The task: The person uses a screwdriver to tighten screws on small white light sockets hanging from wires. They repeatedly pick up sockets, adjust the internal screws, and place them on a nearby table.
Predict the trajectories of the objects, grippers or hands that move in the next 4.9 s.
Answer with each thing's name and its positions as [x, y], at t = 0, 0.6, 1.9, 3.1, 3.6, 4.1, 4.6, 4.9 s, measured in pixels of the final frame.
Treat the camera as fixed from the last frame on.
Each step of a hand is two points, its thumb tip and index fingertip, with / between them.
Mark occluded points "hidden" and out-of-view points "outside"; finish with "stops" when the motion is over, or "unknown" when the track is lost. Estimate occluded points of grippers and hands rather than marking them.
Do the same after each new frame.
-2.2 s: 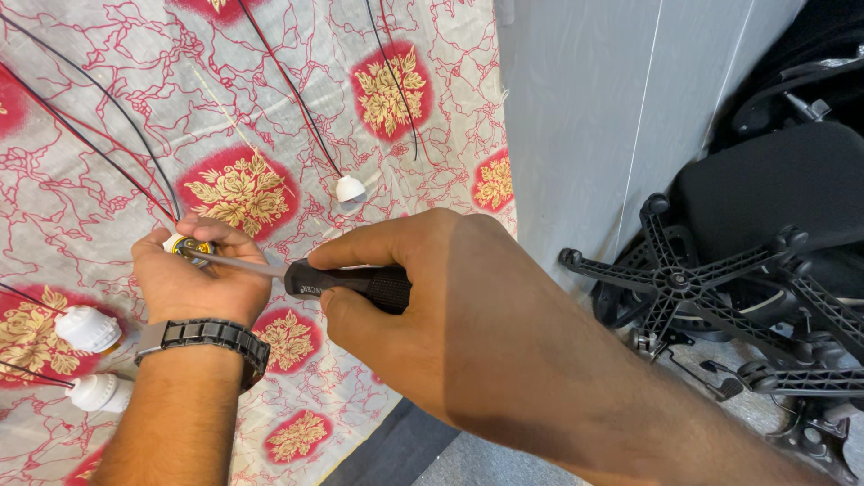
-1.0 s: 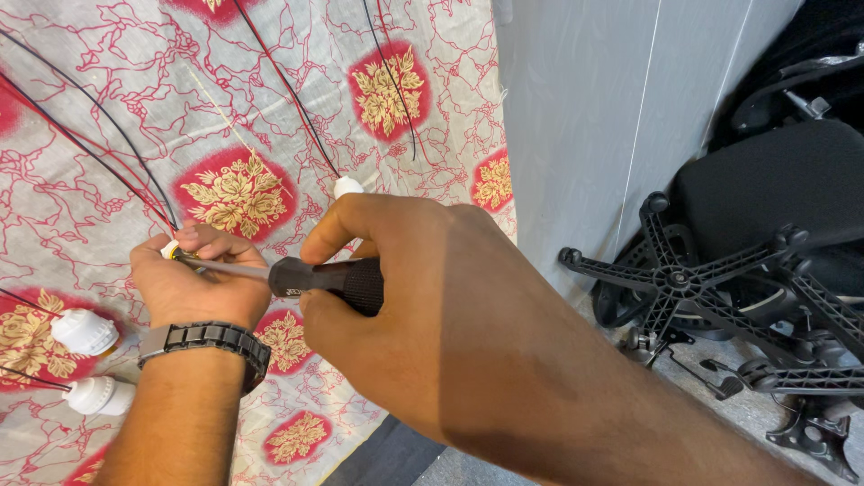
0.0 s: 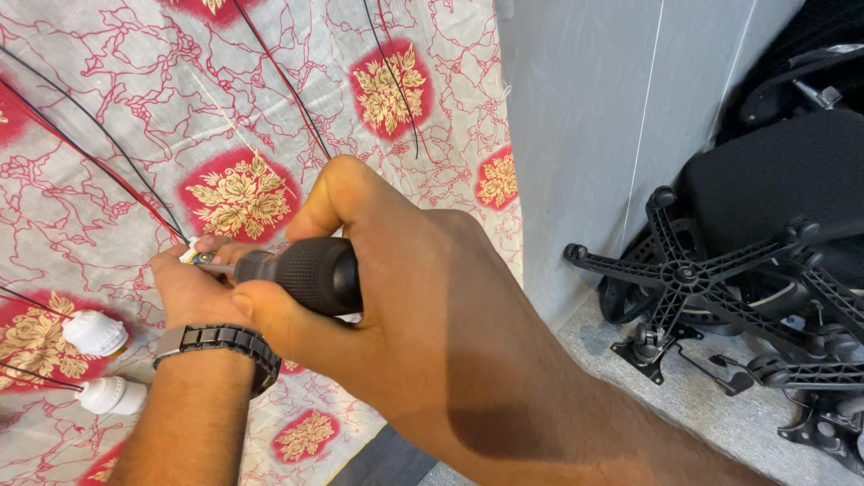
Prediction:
black-handled screwdriver: [267, 269] [259, 271] [246, 273] [242, 266] [254, 266] [248, 273] [270, 289] [259, 293]
white light socket with brass rim: [196, 257] [195, 269] [185, 280] [179, 283] stops
left hand: [181, 235]/[199, 254] [177, 249]/[201, 267] [165, 266]/[185, 270] [169, 267]/[178, 272] [166, 270]/[177, 275] [165, 274]/[180, 276] [164, 269]/[176, 274] [166, 266]/[176, 273]
right hand: [243, 306]/[310, 258] [243, 314]/[313, 295] [255, 280]/[305, 245] [276, 271]/[313, 244] [268, 270]/[302, 196] [297, 310]/[278, 239] [317, 331]/[361, 302] [282, 332]/[318, 307]

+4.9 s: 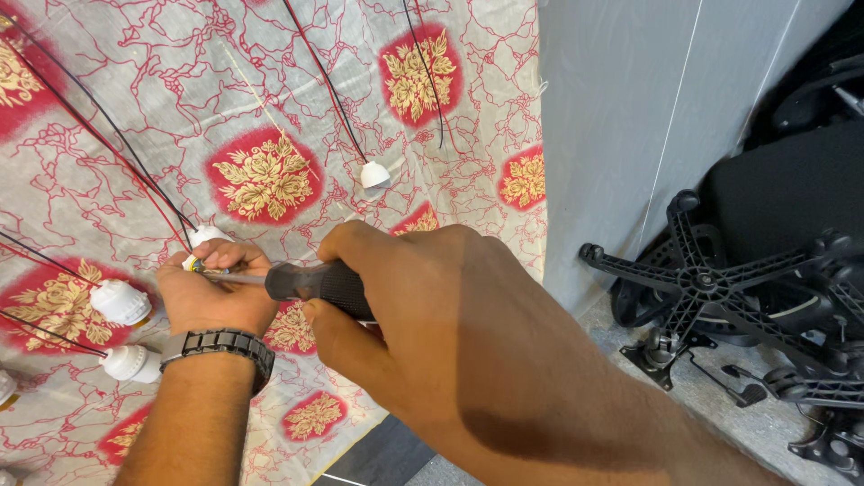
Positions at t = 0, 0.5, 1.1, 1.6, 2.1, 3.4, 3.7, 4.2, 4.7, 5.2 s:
right hand: [310, 322]/[345, 298] [303, 322]/[342, 302] [303, 310]/[350, 304] [308, 307]/[359, 312] [321, 301]/[351, 306] [311, 310]/[334, 281] [315, 297]/[342, 284] [318, 285]/[340, 286] [333, 290]/[345, 284] [333, 290]/[345, 281]

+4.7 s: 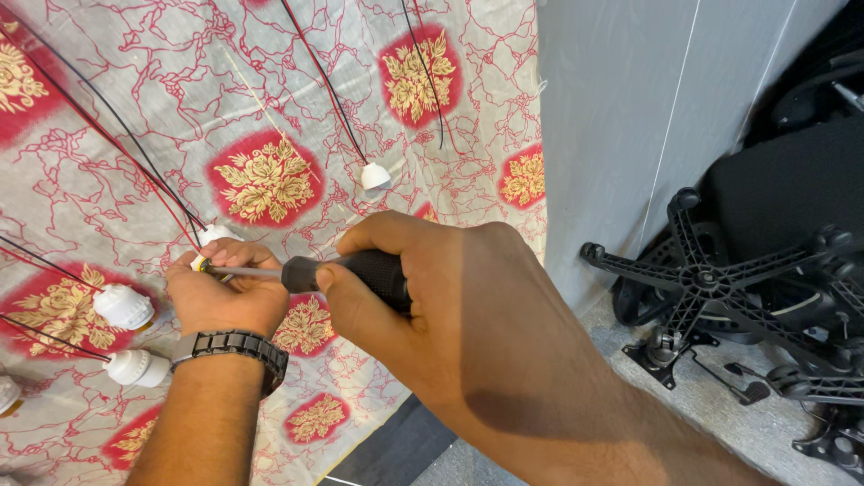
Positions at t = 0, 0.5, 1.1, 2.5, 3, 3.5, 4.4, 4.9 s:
black-handled screwdriver: [302, 274] [300, 276] [295, 286] [270, 290] [267, 300] [259, 296] [267, 272] [269, 275]
right hand: [335, 295]/[348, 288] [334, 295]/[347, 285] [316, 311]/[353, 296] [279, 349]/[300, 275] [280, 362]/[338, 303] [233, 345]/[273, 223] [286, 309]/[281, 248] [284, 323]/[293, 251]

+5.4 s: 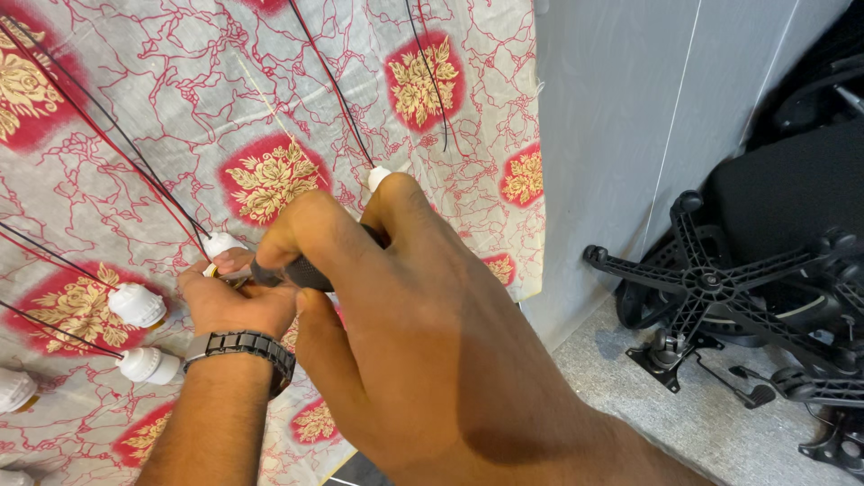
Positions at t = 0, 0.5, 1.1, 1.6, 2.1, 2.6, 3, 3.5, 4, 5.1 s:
black-handled screwdriver: [273, 274] [285, 250] [298, 242] [291, 243] [305, 229] [294, 222] [289, 227] [301, 230] [293, 217] [316, 213]
white light socket with brass rim: [213, 271] [215, 268] [217, 268] [221, 267] [227, 267] stops
left hand: [206, 257]/[215, 271] [197, 252]/[210, 261] [197, 253]/[214, 261] [205, 251]/[215, 260] [204, 252]/[214, 257] [205, 248]/[215, 256] [203, 250]/[216, 256] [204, 252]/[219, 259] [209, 246]/[225, 248] [202, 250]/[220, 252]
right hand: [286, 315]/[292, 254] [287, 257]/[327, 155] [271, 255]/[320, 159] [294, 250]/[311, 154] [332, 226]/[335, 141] [329, 218]/[332, 108] [318, 208]/[330, 120] [334, 216]/[341, 134] [329, 214]/[328, 102] [366, 195]/[354, 106]

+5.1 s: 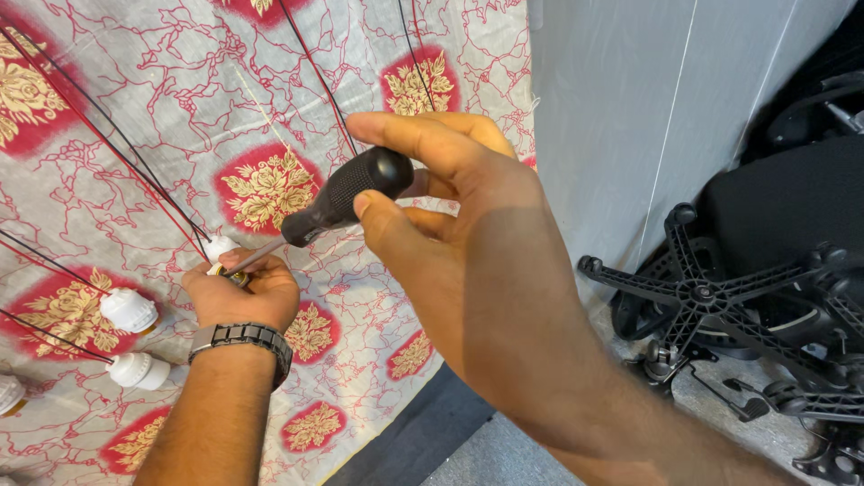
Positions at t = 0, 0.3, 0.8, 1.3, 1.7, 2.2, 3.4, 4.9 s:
right hand: [358, 205]/[348, 121] [350, 207]/[353, 133] [362, 208]/[369, 117] [358, 203]/[365, 123] [345, 220]/[346, 134] [334, 221]/[328, 145] [336, 215]/[329, 163] [353, 213]/[332, 125]

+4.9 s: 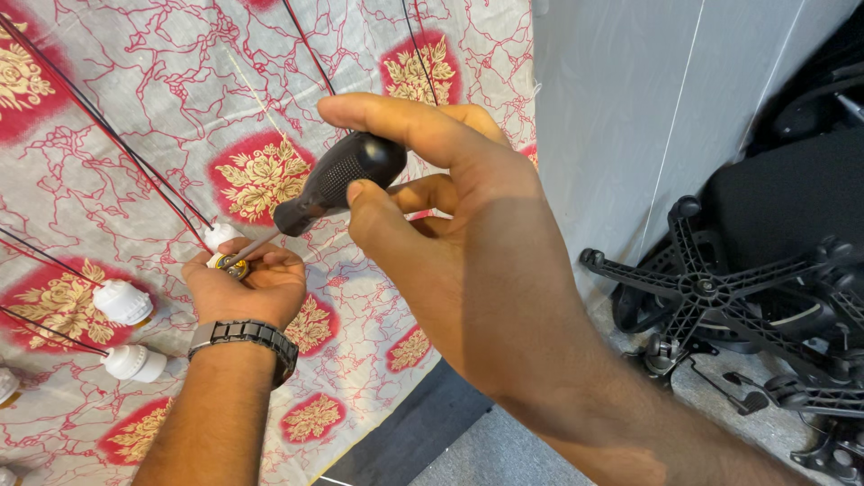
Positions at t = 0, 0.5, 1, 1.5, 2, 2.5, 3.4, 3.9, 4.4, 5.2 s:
black-handled screwdriver: [301, 211] [300, 211] [296, 212] [300, 210] [301, 213] [321, 224] [372, 198] [436, 204] [410, 271] [371, 295]
white light socket with brass rim: [227, 265] [226, 264] [226, 264] [228, 264] [228, 266] [232, 267] [237, 264] [245, 286] [269, 298] [279, 297]
left hand: [204, 250]/[224, 251] [203, 250]/[223, 249] [201, 252]/[223, 251] [205, 254]/[224, 246] [201, 255]/[224, 247] [205, 255]/[227, 250] [211, 247]/[232, 243] [213, 274]/[250, 243] [256, 287]/[263, 272] [266, 285]/[282, 277]
right hand: [352, 203]/[329, 110] [361, 207]/[332, 106] [344, 206]/[343, 113] [352, 187]/[351, 105] [348, 202]/[348, 114] [345, 203]/[350, 144] [433, 158]/[445, 91] [460, 141]/[491, 59] [427, 211]/[433, 150] [382, 242]/[386, 181]

